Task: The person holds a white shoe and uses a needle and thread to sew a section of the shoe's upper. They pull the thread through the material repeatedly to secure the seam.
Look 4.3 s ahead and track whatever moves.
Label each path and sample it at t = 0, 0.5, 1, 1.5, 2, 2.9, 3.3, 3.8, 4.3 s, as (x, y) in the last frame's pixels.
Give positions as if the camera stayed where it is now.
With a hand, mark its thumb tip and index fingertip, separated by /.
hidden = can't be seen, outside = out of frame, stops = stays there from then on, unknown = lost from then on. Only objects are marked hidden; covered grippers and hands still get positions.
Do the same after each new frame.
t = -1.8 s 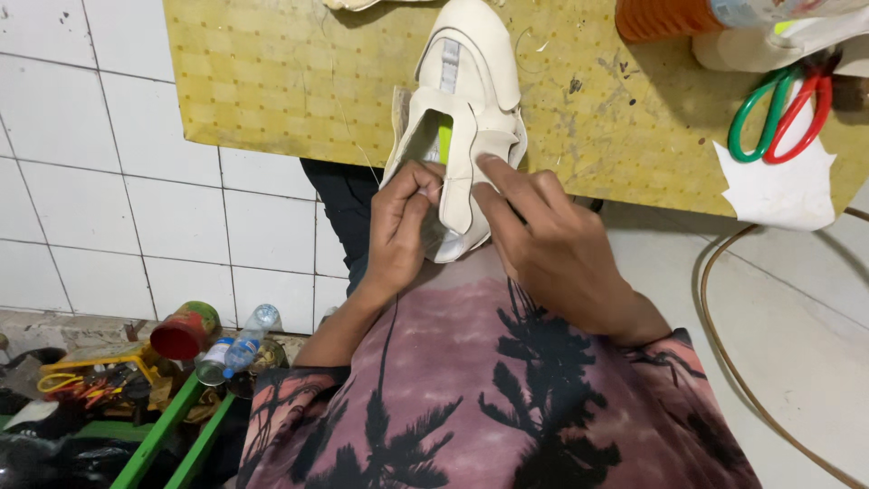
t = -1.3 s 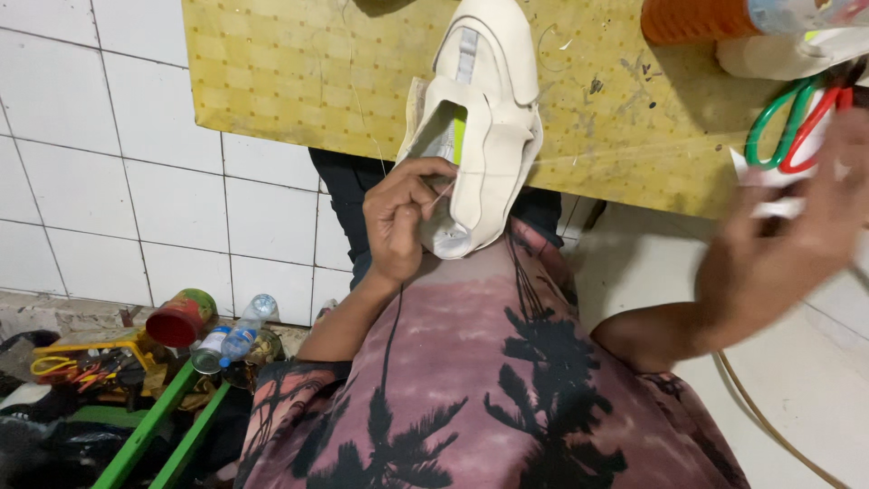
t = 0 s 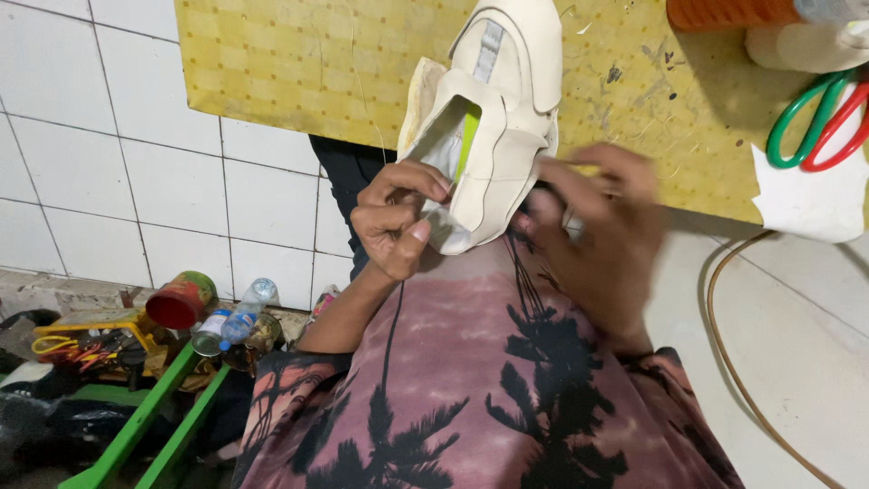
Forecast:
cream sewing thread: (496, 181) (480, 180) (465, 179) (450, 178) (448, 174) (467, 176) (456, 187) stops
left hand: (426, 229)/(414, 244) (426, 193)/(440, 181) (457, 186)/(457, 183) (452, 186)/(453, 184) (455, 185)/(452, 182) (450, 189)/(450, 182) (449, 192)/(448, 186) stops
right hand: (551, 191)/(549, 177) (477, 215)/(472, 207) (480, 213)/(469, 209) (478, 214)/(469, 213) (472, 208)/(464, 206) (561, 231)/(540, 208) (499, 218)/(473, 201) stops

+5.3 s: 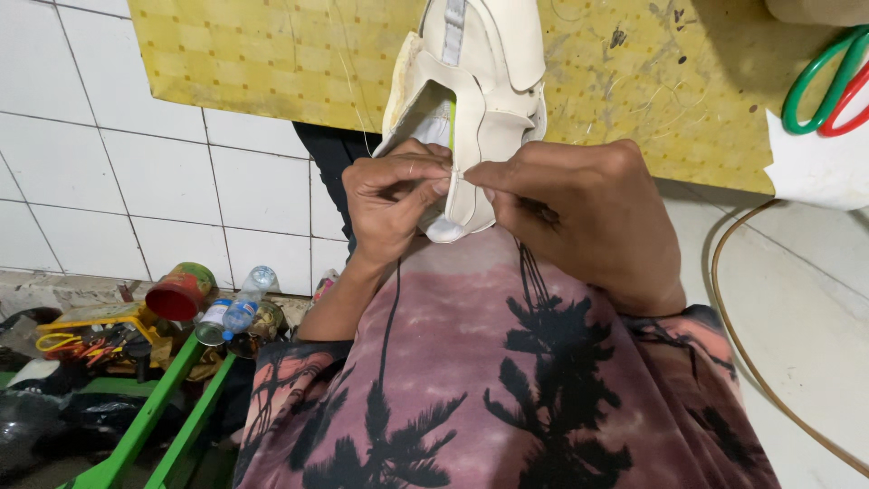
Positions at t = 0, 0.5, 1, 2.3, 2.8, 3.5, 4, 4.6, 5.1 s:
white shoe: (470, 98) (475, 100) (481, 103) (500, 87) (503, 93) (507, 95) (508, 95) (502, 101) (495, 94)
sewing awl with dark handle: (530, 205) (532, 199) (537, 193) (565, 159) (566, 176) hidden hidden (560, 192) hidden
cream sewing thread: (413, 168) (423, 168) (433, 168) hidden (476, 159) (476, 161) (473, 163) (461, 181) (478, 166)
left hand: (455, 189)/(451, 179) (464, 193)/(460, 179) (471, 193)/(470, 181) (458, 201)/(458, 205) (494, 177)/(497, 171) (496, 180)/(501, 173) (496, 185)/(500, 172) (489, 188)/(494, 182) (480, 182)/(475, 203)
right hand: (512, 184)/(471, 198) (505, 183)/(475, 192) (491, 184)/(487, 189) (513, 168)/(515, 163) (517, 178)/(523, 171) (524, 166)/(546, 206) (522, 171)/(527, 184) (520, 169)/(522, 188) (555, 220)/(542, 227)

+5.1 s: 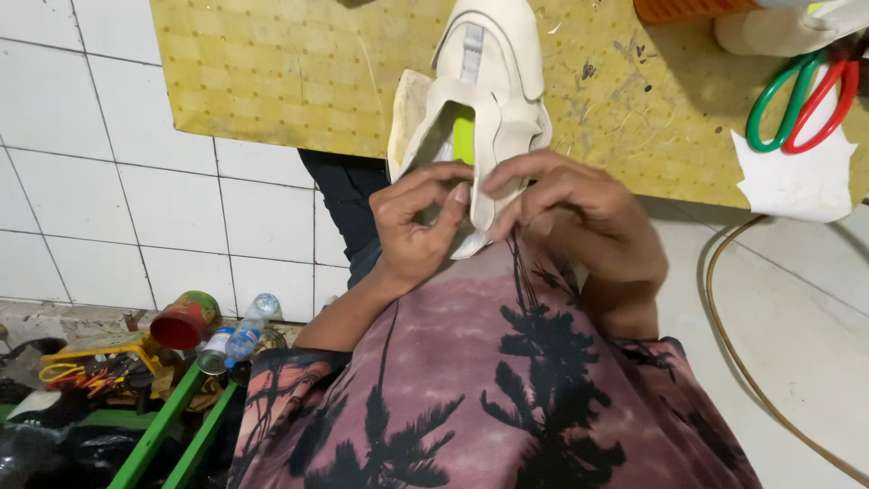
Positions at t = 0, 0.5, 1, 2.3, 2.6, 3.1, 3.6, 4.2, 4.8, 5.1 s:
sewing awl with dark handle: hidden hidden hidden (511, 206) (512, 219) (517, 214) (508, 221) (507, 219) (537, 189) (529, 204)
cream sewing thread: (464, 181) (479, 167) (494, 153) hidden hidden (408, 188) (414, 174) (414, 169) (473, 184) (471, 175)
left hand: (466, 195)/(464, 216) (449, 192)/(454, 225) (442, 207)/(433, 236) (402, 194)/(420, 185) (426, 194)/(430, 178) (378, 206)/(396, 230) (451, 193)/(448, 183) stops
right hand: (531, 225)/(521, 232) (508, 258)/(508, 217) (524, 218)/(490, 172) (485, 185)/(487, 188) (472, 205)/(469, 208) (469, 196)/(465, 196) (463, 204)/(453, 206) (460, 203)/(451, 207) (519, 198)/(516, 172) (515, 233)/(495, 203)

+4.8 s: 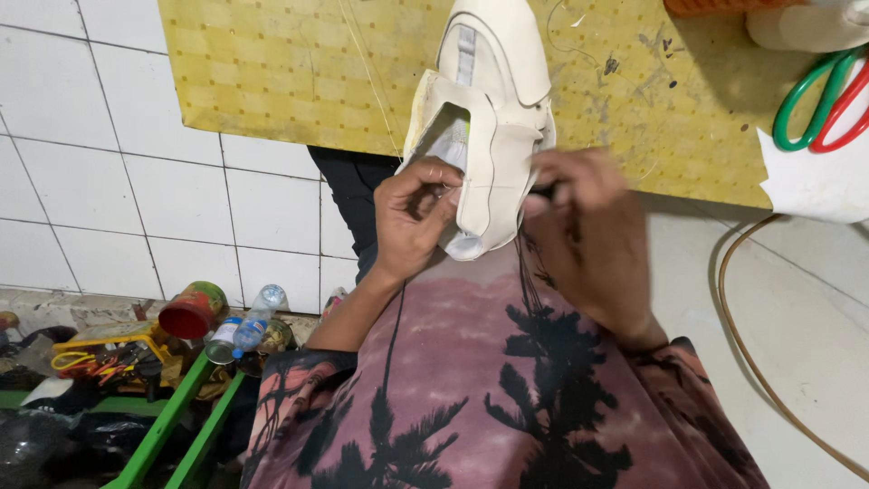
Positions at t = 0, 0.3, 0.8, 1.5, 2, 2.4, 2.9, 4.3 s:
sewing awl with dark handle: (557, 194) (548, 209) (533, 234) (535, 233) (538, 235) (539, 235) (539, 233) (544, 219)
cream sewing thread: (489, 187) (487, 178) (461, 185) (464, 187) (439, 178) (439, 178) (437, 179) (447, 186)
right hand: (537, 203)/(535, 176) (534, 240)/(512, 209) (505, 214)/(478, 202) (509, 212)/(480, 203) (513, 217)/(481, 207) (516, 218)/(483, 207) (521, 218)/(481, 211) (524, 203)/(492, 213)

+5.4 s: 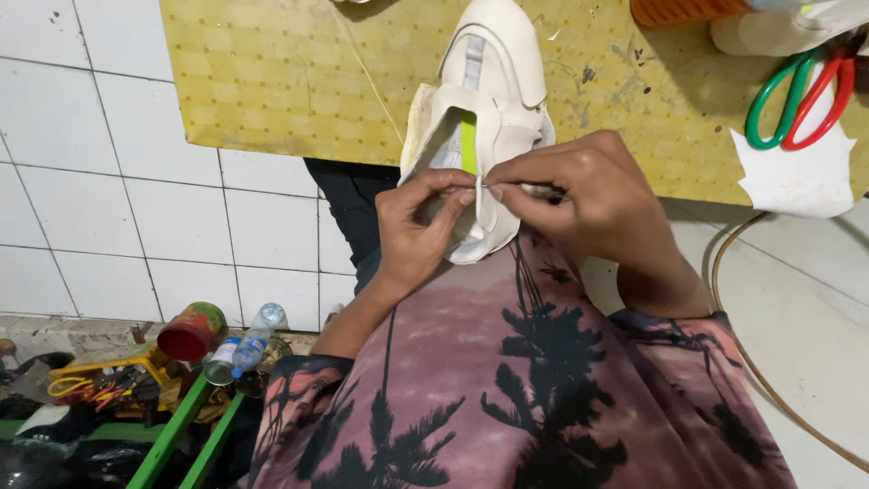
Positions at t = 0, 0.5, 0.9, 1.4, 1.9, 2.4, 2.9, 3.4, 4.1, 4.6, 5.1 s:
sewing awl with dark handle: (536, 192) (565, 188) (564, 189) (559, 189) (561, 193) (552, 196) (545, 199) (556, 203) (572, 210) (577, 242) hidden
cream sewing thread: (434, 187) (439, 192) (472, 185) (469, 196) (475, 191) (462, 188) (459, 188) (451, 186) (490, 199) (519, 208) (504, 161)
left hand: (473, 200)/(472, 192) (457, 223)/(466, 223) (491, 195)/(499, 193) (492, 204)/(498, 200) (495, 203)/(504, 197) (487, 200)/(493, 194) (484, 202)/(484, 197) (483, 200)/(481, 192) (468, 200)/(449, 229) (457, 197)/(446, 229) (455, 208)/(437, 235)
right hand: (495, 195)/(490, 192) (517, 199)/(513, 189) (520, 197)/(517, 190) (516, 187)/(510, 189) (519, 188)/(507, 191) (511, 191)/(500, 191) (505, 192)/(496, 197) (501, 191)/(496, 194) (532, 215)/(525, 224) (514, 274)/(495, 210) (561, 208)/(506, 182)

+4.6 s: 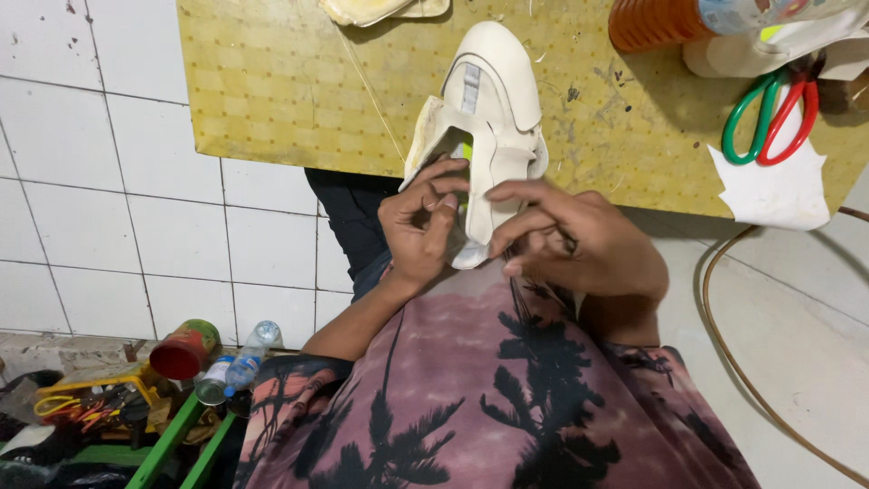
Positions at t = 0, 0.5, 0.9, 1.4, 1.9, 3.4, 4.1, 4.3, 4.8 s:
sewing awl with dark handle: (563, 240) hidden hidden hidden hidden (526, 214) (529, 220) (583, 208) hidden
cream sewing thread: (509, 211) (494, 166) (593, 168) (602, 155) (588, 165) (590, 133) (591, 129) (513, 187) (488, 194)
left hand: (450, 201)/(440, 232) (449, 211)/(432, 238) (424, 231)/(411, 251) (407, 209)/(425, 229) (455, 200)/(451, 188) (464, 204)/(463, 206) (453, 197)/(456, 196) (448, 200)/(449, 196) (451, 205)/(452, 200)
right hand: (505, 273)/(486, 211) (548, 210)/(496, 185) (793, 179)/(814, 135) (525, 197)/(518, 173) (635, 167)/(623, 155) (477, 208)/(472, 209) (483, 210)/(479, 205) (557, 184)/(562, 165) (509, 240)/(479, 214)

